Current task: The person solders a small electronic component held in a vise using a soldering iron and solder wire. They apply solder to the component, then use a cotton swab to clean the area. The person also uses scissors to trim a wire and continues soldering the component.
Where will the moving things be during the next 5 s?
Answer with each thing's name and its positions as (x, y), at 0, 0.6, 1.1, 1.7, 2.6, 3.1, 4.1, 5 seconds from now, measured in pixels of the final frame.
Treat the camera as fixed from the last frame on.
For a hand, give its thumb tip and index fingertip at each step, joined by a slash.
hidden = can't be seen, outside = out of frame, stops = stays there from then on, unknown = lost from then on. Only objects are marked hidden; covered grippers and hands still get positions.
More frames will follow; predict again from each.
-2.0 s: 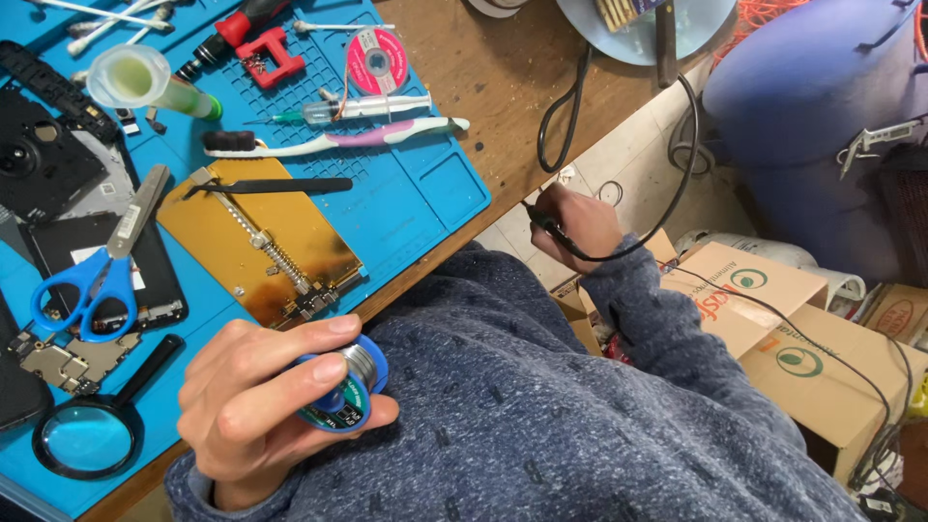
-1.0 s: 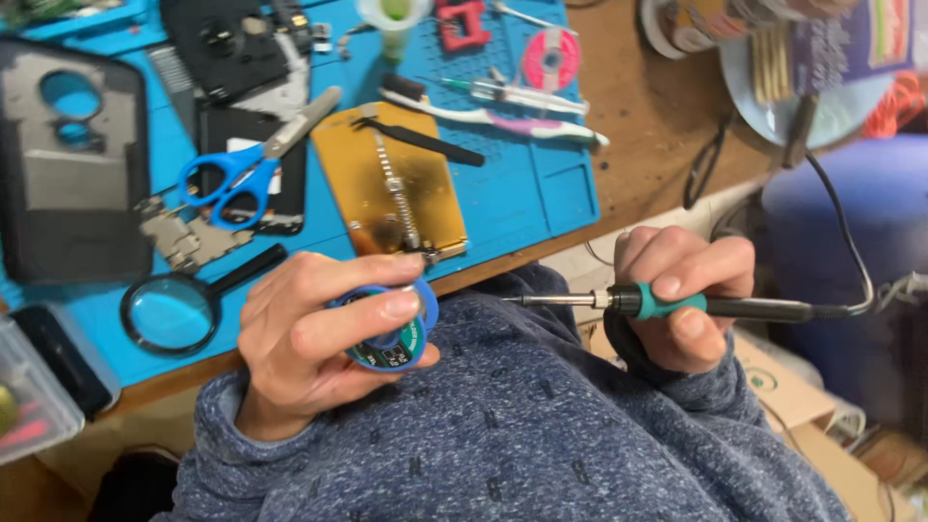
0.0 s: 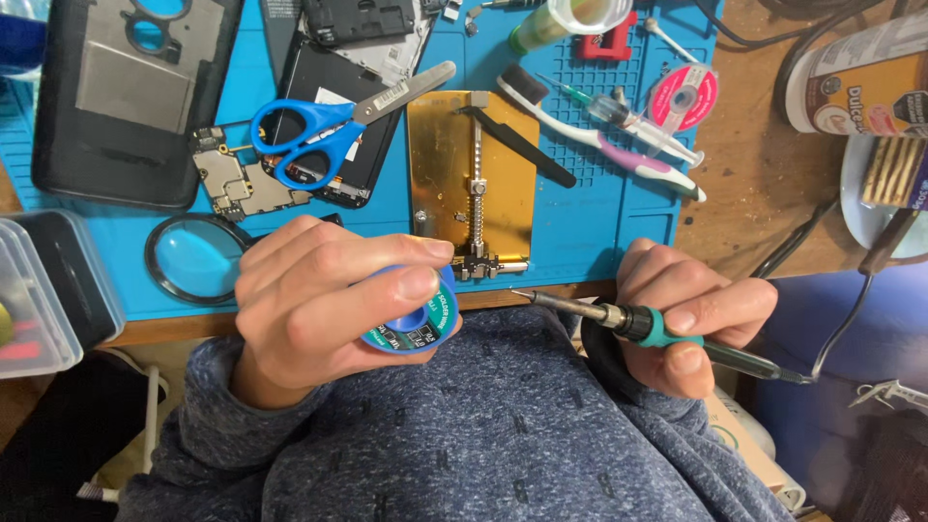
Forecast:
blue solder wire spool: (409, 307) (407, 310) (410, 311) (410, 307) (412, 309) (410, 310) (321, 346) (347, 326)
soldering iron with green grip: (664, 329) (656, 331) (659, 330) (663, 330) (660, 332) (659, 336) (674, 327) (631, 318)
left hand: (468, 329)/(421, 275) (463, 324)/(419, 281) (466, 327)/(426, 282) (467, 323)/(427, 278) (467, 331)/(430, 280) (467, 335)/(429, 283) (383, 346)/(305, 331) (407, 330)/(360, 299)
right hand: (682, 349)/(688, 323) (675, 348)/(680, 326) (675, 346)/(681, 326) (679, 347)/(682, 325) (672, 349)/(678, 328) (668, 350)/(674, 329) (678, 349)/(676, 313) (620, 334)/(643, 312)

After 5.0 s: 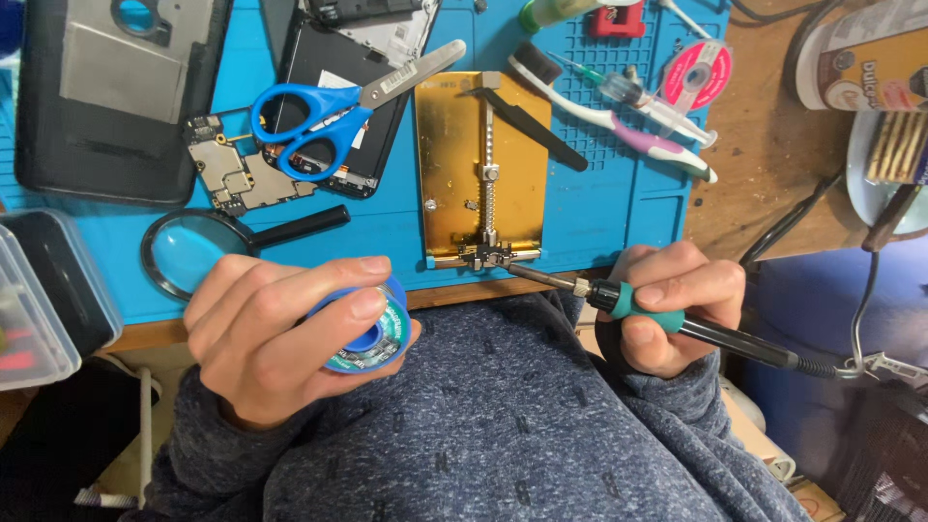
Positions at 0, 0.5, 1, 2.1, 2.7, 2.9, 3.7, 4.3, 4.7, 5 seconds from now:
blue solder wire spool: (361, 325) (365, 321) (364, 322) (415, 321) (448, 308) (449, 307) (445, 310) (427, 320) (461, 309) (465, 308)
soldering iron with green grip: (647, 306) (641, 306) (644, 305) (676, 308) (686, 315) (687, 314) (687, 310) (692, 303) (700, 306) (701, 307)
left hand: (421, 326)/(375, 297) (422, 321)/(380, 288) (424, 324)/(381, 287) (474, 329)/(433, 293) (487, 323)/(465, 287) (489, 320)/(467, 285) (491, 332)/(466, 281) (487, 326)/(438, 294) (515, 333)/(472, 280) (520, 328)/(475, 279)
right hand: (637, 323)/(659, 299) (629, 320)/(655, 300) (634, 319)/(661, 298) (671, 320)/(697, 300) (684, 330)/(702, 302) (686, 327)/(704, 304) (684, 321)/(703, 300) (704, 316)/(705, 287) (723, 319)/(710, 288) (723, 321)/(709, 288)

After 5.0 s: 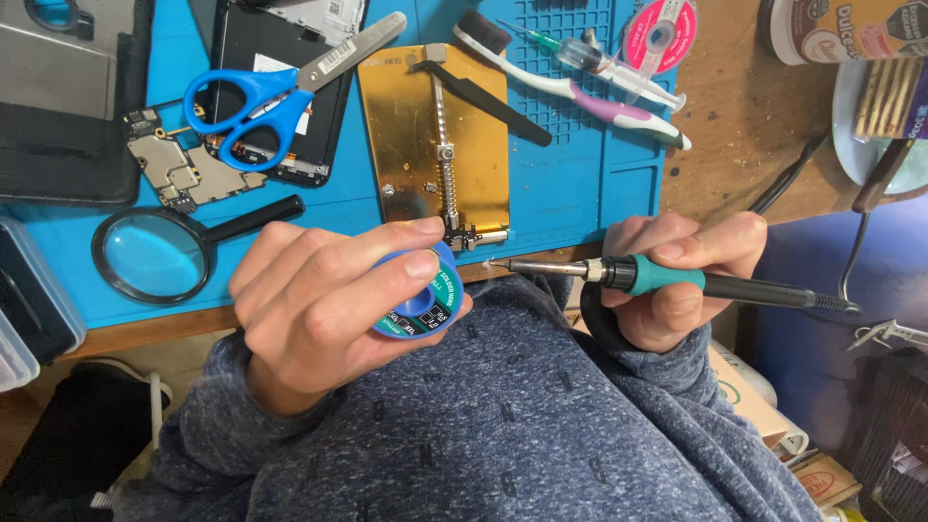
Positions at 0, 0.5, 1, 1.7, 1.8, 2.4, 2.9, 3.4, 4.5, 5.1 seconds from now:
blue solder wire spool: (415, 291) (416, 288) (324, 312) (285, 301) (288, 300) (290, 296) (287, 294) (288, 296) stops
soldering iron with green grip: (666, 277) (666, 278) (657, 273) (617, 281) (617, 281) (615, 279) (614, 279) (616, 280) (620, 281) (635, 274)
left hand: (478, 309)/(418, 260) (475, 299)/(418, 257) (386, 311)/(303, 292) (358, 302)/(272, 270) (361, 300)/(278, 265) (362, 303)/(281, 262) (360, 299)/(275, 266) (359, 299)/(274, 266) (366, 313)/(275, 273) (365, 308)/(283, 269)
right hand: (684, 290)/(675, 257) (681, 293)/(675, 256) (656, 282)/(671, 258) (606, 291)/(638, 273) (605, 292)/(640, 275) (605, 295)/(635, 274) (601, 291)/(636, 276) (605, 293)/(641, 277) (614, 294)/(649, 279) (632, 281)/(661, 266)

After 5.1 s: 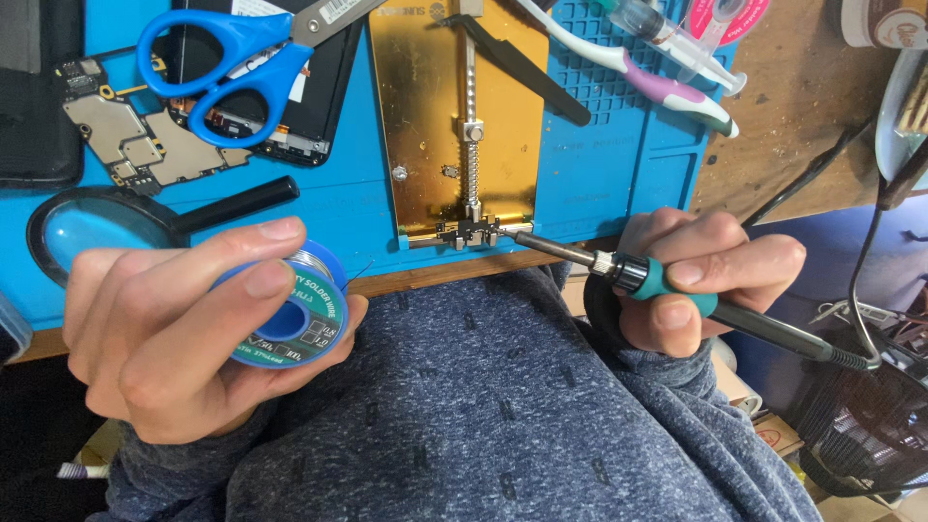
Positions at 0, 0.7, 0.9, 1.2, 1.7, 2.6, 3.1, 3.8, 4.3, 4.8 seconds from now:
blue solder wire spool: (287, 309) (434, 316) (436, 313) (437, 314) (439, 312) (305, 326) (309, 317) stops
soldering iron with green grip: (677, 287) (709, 292) (709, 295) (705, 295) (704, 295) (702, 302) (689, 299) stops
left hand: (368, 312)/(275, 276) (474, 324)/(439, 306) (481, 319)/(444, 294) (480, 321)/(450, 297) (481, 320)/(443, 299) (377, 333)/(283, 295) (381, 332)/(299, 285) (386, 330)/(300, 283) (388, 335)/(296, 285) (387, 338)/(301, 287)
right hand: (676, 297)/(706, 279) (731, 309)/(724, 266) (729, 309)/(726, 272) (722, 311)/(721, 271) (720, 308)/(721, 271) (702, 316)/(732, 293) (682, 312)/(715, 291) (670, 307)/(703, 287) (671, 310)/(704, 287) (679, 316)/(709, 289)

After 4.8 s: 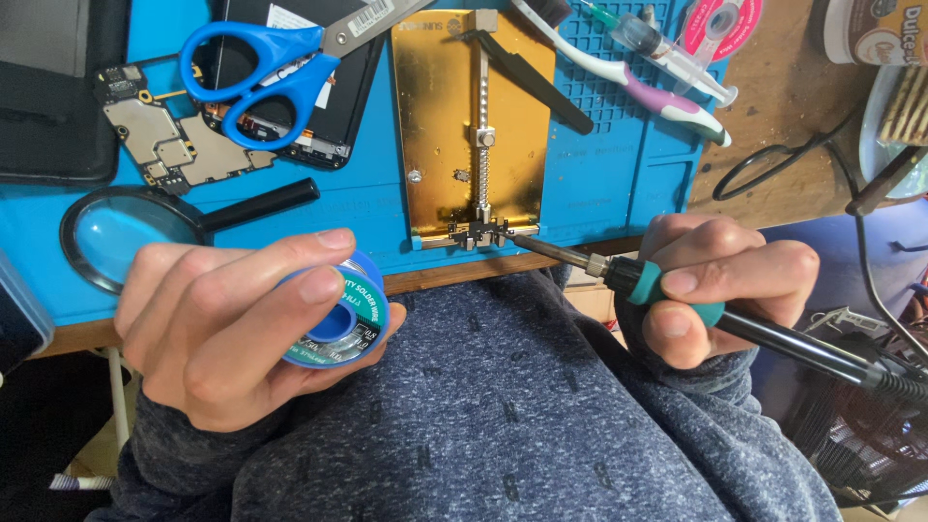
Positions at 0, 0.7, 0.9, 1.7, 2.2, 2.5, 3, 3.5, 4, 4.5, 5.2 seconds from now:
blue solder wire spool: (332, 310) (397, 307) (406, 310) (407, 310) (409, 308) (408, 309) (389, 318) (373, 327) stops
soldering iron with green grip: (680, 293) (667, 299) (664, 301) (664, 297) (661, 297) (657, 297) (693, 311) (662, 341) (660, 349) stops
left hand: (397, 334)/(322, 281) (459, 315)/(402, 279) (463, 325)/(408, 285) (461, 323)/(407, 289) (463, 323)/(411, 291) (461, 326)/(407, 294) (451, 332)/(390, 287) (437, 330)/(394, 276) (442, 331)/(391, 281) (439, 323)/(389, 281) (441, 330)/(385, 287)
right hand: (674, 309)/(701, 285) (681, 317)/(685, 281) (675, 315)/(678, 281) (674, 312)/(675, 277) (670, 311)/(674, 278) (667, 312)/(670, 277) (691, 322)/(714, 300) (650, 351)/(685, 339) (647, 364)/(685, 343) (641, 355)/(675, 334) (641, 359)/(679, 338)

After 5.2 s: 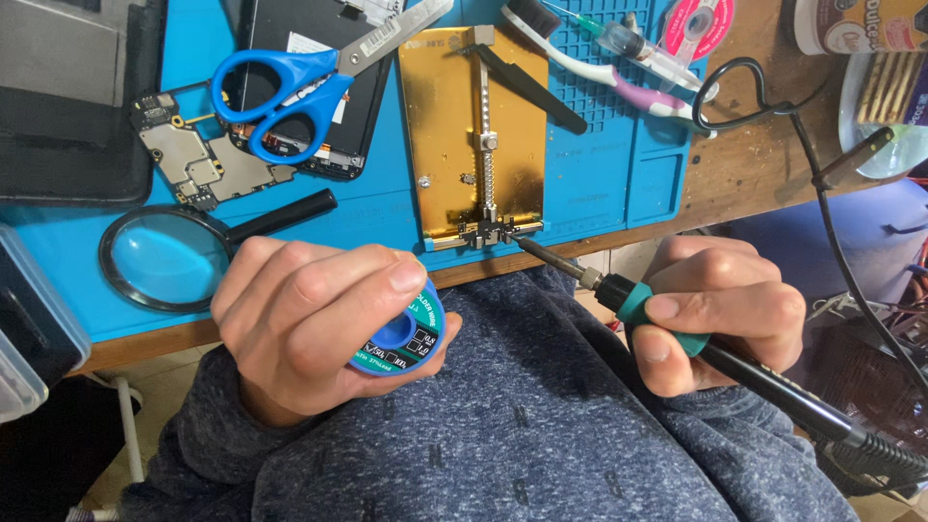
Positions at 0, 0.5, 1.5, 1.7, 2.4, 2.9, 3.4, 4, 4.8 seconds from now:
blue solder wire spool: (393, 325) (380, 314) (304, 227) (285, 206) stops
soldering iron with green grip: (664, 322) (704, 292) (793, 291) (843, 283) (870, 273) (782, 280) (682, 282) (662, 298) (757, 312)
pink-labelled desoldering wick spool: (697, 25) (697, 25) (697, 25) (697, 25) (603, 164) (509, 302) (520, 356) (518, 365) hidden
left hand: (459, 320)/(407, 278) (450, 314)/(402, 264) (555, 220)/(542, 138) (649, 177)/(709, 98) (794, 43)/(771, 67) (538, 268)/(510, 298) (521, 353)/(500, 381) (538, 369)/(498, 390) (477, 304)/(485, 295)
right hand: (651, 333)/(685, 311) (709, 306)/(732, 279) (811, 325)/(827, 292) (843, 329)/(904, 284) (861, 322)/(915, 269) (765, 291)/(804, 265) (681, 349)/(689, 293) (577, 312)/(665, 322) (767, 324)/(800, 270)

